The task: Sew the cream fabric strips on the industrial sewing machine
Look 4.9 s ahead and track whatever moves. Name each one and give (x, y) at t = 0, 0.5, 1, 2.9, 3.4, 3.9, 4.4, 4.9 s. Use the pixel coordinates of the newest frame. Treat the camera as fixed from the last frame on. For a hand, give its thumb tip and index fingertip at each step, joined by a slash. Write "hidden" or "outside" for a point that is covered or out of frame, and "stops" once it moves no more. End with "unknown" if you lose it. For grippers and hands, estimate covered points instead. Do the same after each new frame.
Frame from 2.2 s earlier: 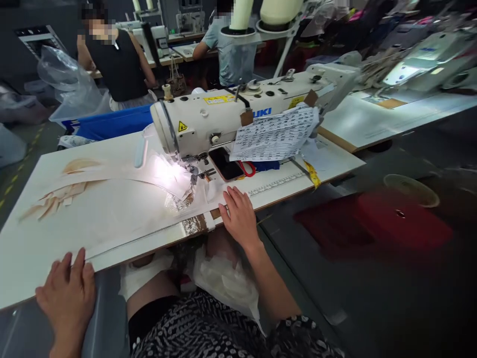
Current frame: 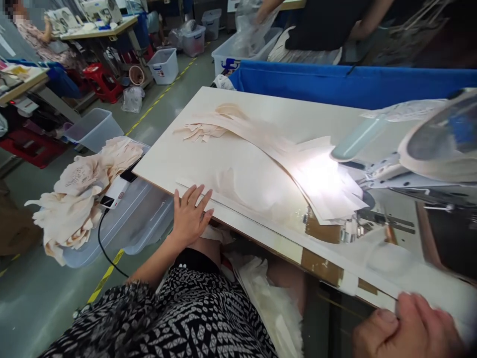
cream fabric strip: (291, 231) (293, 234) (297, 237) (290, 229) (282, 226) (258, 250) (210, 227) hidden
left hand: (211, 209)/(212, 191) (208, 208)/(212, 192) (214, 213)/(220, 195) (200, 208)/(200, 189) (199, 203)/(199, 187) (176, 204)/(178, 202) (175, 222)/(176, 215) (239, 278)/(243, 276)
right hand: (391, 315)/(419, 288) (397, 319)/(405, 292) (385, 313)/(403, 292) unknown

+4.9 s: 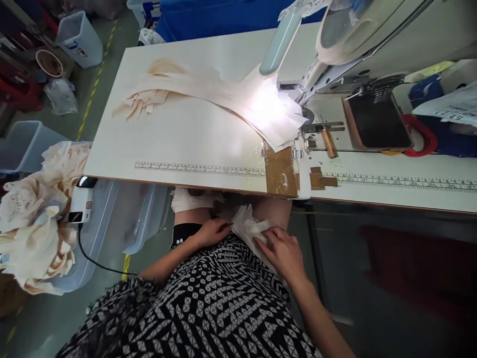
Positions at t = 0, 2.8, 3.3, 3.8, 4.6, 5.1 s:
cream fabric strip: (250, 229) (236, 175) (239, 173) (247, 174) (240, 172) (250, 170)
left hand: (230, 229)/(233, 226) (170, 178)/(163, 163) stops

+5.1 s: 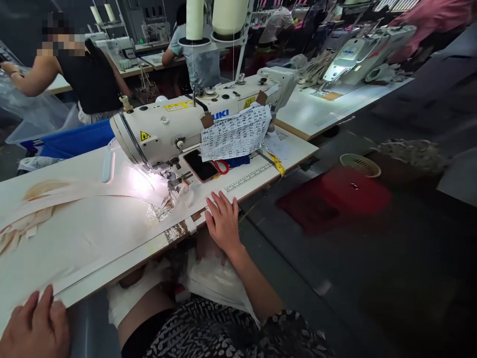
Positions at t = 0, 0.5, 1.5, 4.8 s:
cream fabric strip: (145, 235) (145, 237) (132, 286) hidden
cream fabric strip: hidden hidden (184, 279) (136, 243)
right hand: (207, 212)/(203, 201) (207, 211)/(204, 200) (199, 268)/(204, 272) (195, 225)/(189, 210)

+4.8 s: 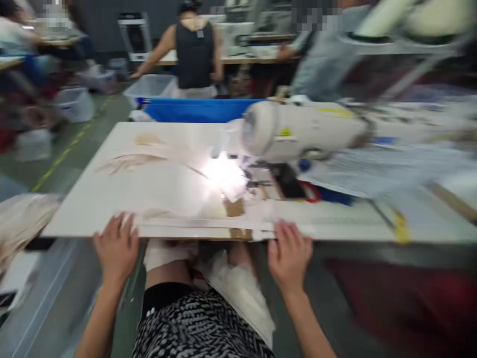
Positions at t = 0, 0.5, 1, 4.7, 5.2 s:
cream fabric strip: (209, 221) (212, 222) (219, 222) hidden hidden
right hand: (269, 239)/(270, 222) (283, 238)/(281, 221) (293, 236)/(293, 222) (274, 242)/(269, 229) (279, 249)/(277, 230)

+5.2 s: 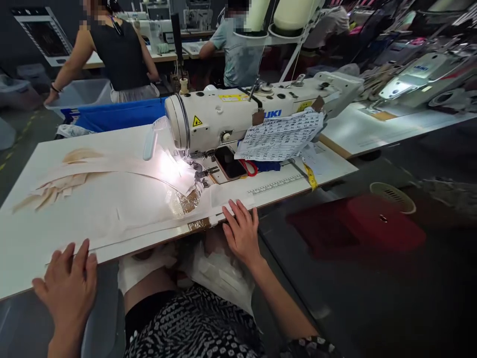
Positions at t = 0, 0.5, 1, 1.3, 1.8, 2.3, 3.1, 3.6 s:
cream fabric strip: (164, 225) (166, 220) (168, 218) (167, 221) (158, 262) (141, 265) hidden hidden
cream fabric strip: hidden hidden hidden hidden hidden (194, 271) (192, 275) (172, 208)
left hand: (94, 256)/(89, 239) (95, 254)/(90, 239) (94, 252)/(89, 239) (98, 261)/(90, 246) (83, 304)/(77, 297) (180, 278)/(186, 278) (124, 294)/(126, 297) (64, 242)/(81, 227)
right hand: (226, 224)/(222, 208) (227, 208)/(225, 197) (228, 207)/(228, 195) (224, 216)/(226, 206) (202, 259)/(198, 257) (204, 270)/(207, 273) unknown

